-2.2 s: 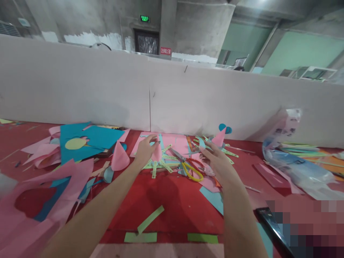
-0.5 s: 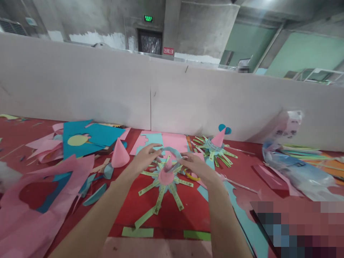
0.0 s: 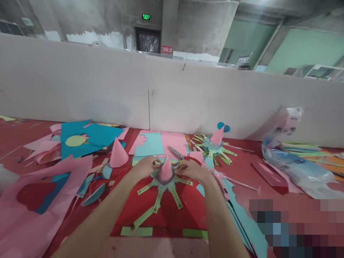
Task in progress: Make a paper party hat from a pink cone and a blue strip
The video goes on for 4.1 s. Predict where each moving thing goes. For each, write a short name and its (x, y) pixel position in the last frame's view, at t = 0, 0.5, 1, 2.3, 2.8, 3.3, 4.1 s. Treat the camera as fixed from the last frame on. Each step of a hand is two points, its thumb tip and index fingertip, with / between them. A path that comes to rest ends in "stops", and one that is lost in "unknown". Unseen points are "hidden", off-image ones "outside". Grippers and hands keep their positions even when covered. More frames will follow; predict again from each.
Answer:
pink hot glue gun: (219, 177) hidden hidden (212, 174) (216, 177) (214, 172) (198, 180)
slim craft knife: hidden hidden hidden (153, 161) (150, 149) stops
left hand: (163, 164)/(163, 164) (171, 159)/(176, 154) (169, 157)/(173, 157) (153, 163)/(153, 159) (139, 149)/(139, 142) (157, 167)/(161, 165) (152, 175)/(150, 188)
right hand: (176, 171)/(177, 171) (189, 158)/(190, 161) (195, 161)/(195, 164) (220, 180)/(224, 179) (219, 179)/(221, 185) (217, 180)/(215, 180) (193, 190)/(203, 187)

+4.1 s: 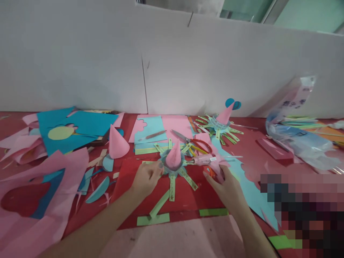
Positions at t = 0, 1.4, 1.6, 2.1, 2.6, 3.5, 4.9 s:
pink hot glue gun: (211, 163) (202, 170) (202, 170) (204, 170) (204, 170) (202, 169) (205, 170)
left hand: (162, 163)/(161, 177) (169, 170)/(168, 171) (173, 178)/(168, 179) (167, 187)/(169, 184) (174, 181)/(172, 179) (171, 168)/(171, 171) (172, 171)/(175, 174)
right hand: (205, 173)/(214, 169) (202, 180)/(208, 176) (202, 181)/(208, 177) (205, 180)/(210, 176) (205, 181)/(210, 176) (203, 180)/(208, 175) (207, 180)/(211, 175)

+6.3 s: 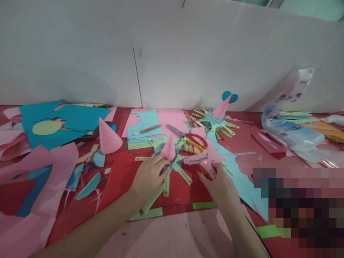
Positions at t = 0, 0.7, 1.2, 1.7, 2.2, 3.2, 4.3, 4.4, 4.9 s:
pink hot glue gun: (203, 162) (205, 161) (205, 162) (204, 162) (204, 162) (208, 161) (217, 156) (216, 155) (210, 158)
left hand: (169, 167)/(169, 167) (168, 167)/(169, 169) (167, 168)/(170, 168) (168, 166)/(169, 169) (168, 166)/(169, 169) (168, 163)/(166, 161) (167, 140)/(170, 135) (163, 140)/(165, 133) (169, 169)/(171, 164)
right hand: (202, 171)/(210, 166) (204, 170)/(212, 165) (204, 171)/(211, 165) (204, 171)/(211, 165) (203, 172)/(211, 165) (206, 171)/(213, 165) (212, 165)/(219, 165) (211, 165)/(218, 165) (207, 169)/(214, 166)

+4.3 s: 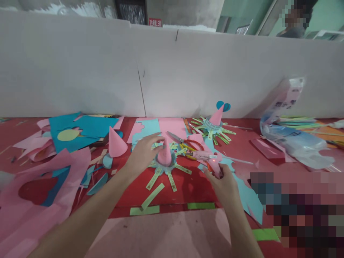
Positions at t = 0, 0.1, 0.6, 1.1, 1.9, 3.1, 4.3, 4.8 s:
pink hot glue gun: (210, 159) (208, 159) (204, 162) (203, 163) (204, 162) (196, 168) (190, 167) (193, 167)
left hand: (163, 144)/(166, 140) (159, 144)/(161, 139) (166, 170)/(168, 166) (151, 155)/(153, 153) (159, 161)/(159, 162) (164, 166)/(163, 168) stops
right hand: (205, 167)/(213, 168) (204, 168)/(212, 168) (201, 171)/(208, 169) (200, 172)/(208, 170) (199, 172)/(208, 169) (196, 178)/(201, 173) (192, 177)/(196, 173) (195, 177)/(198, 174)

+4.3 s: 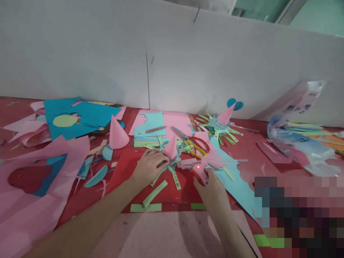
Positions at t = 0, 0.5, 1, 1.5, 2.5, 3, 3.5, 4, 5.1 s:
pink hot glue gun: (196, 166) (198, 166) (200, 166) (201, 166) (224, 158) (228, 156) (229, 157) (211, 158) (193, 163)
left hand: (169, 161)/(168, 163) (169, 162)/(168, 163) (169, 163)/(169, 164) (170, 163)/(170, 164) (167, 147)/(167, 140) (177, 130)/(175, 131) (177, 130)/(180, 131) (165, 148)/(168, 145) (167, 158)/(168, 159)
right hand: (197, 176)/(201, 173) (200, 177)/(204, 174) (201, 176)/(205, 171) (199, 175)/(207, 171) (216, 164)/(228, 165) (218, 163)/(227, 166) (220, 163)/(228, 168) (205, 168)/(214, 164) (193, 173)/(199, 169)

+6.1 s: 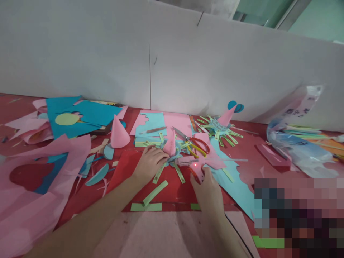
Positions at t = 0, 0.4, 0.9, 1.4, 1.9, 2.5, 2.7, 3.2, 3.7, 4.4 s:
pink hot glue gun: (193, 163) (196, 164) (199, 163) (200, 163) (199, 163) (200, 163) (200, 163) (209, 161) (209, 160) (213, 160)
left hand: (168, 158)/(169, 160) (168, 158)/(168, 160) (167, 158)/(169, 160) (167, 157)/(168, 159) (168, 158)/(169, 160) (168, 158)/(169, 161) (168, 158)/(169, 160) (174, 158)/(174, 158) (175, 158)/(175, 160) (176, 134)/(174, 132)
right hand: (195, 175)/(199, 170) (197, 174)/(202, 170) (200, 173)/(206, 167) (199, 173)/(205, 168) (199, 173)/(205, 168) (198, 173)/(206, 168) (198, 172)/(207, 167) (203, 169)/(214, 167) (205, 169)/(214, 167) (208, 167)/(217, 166)

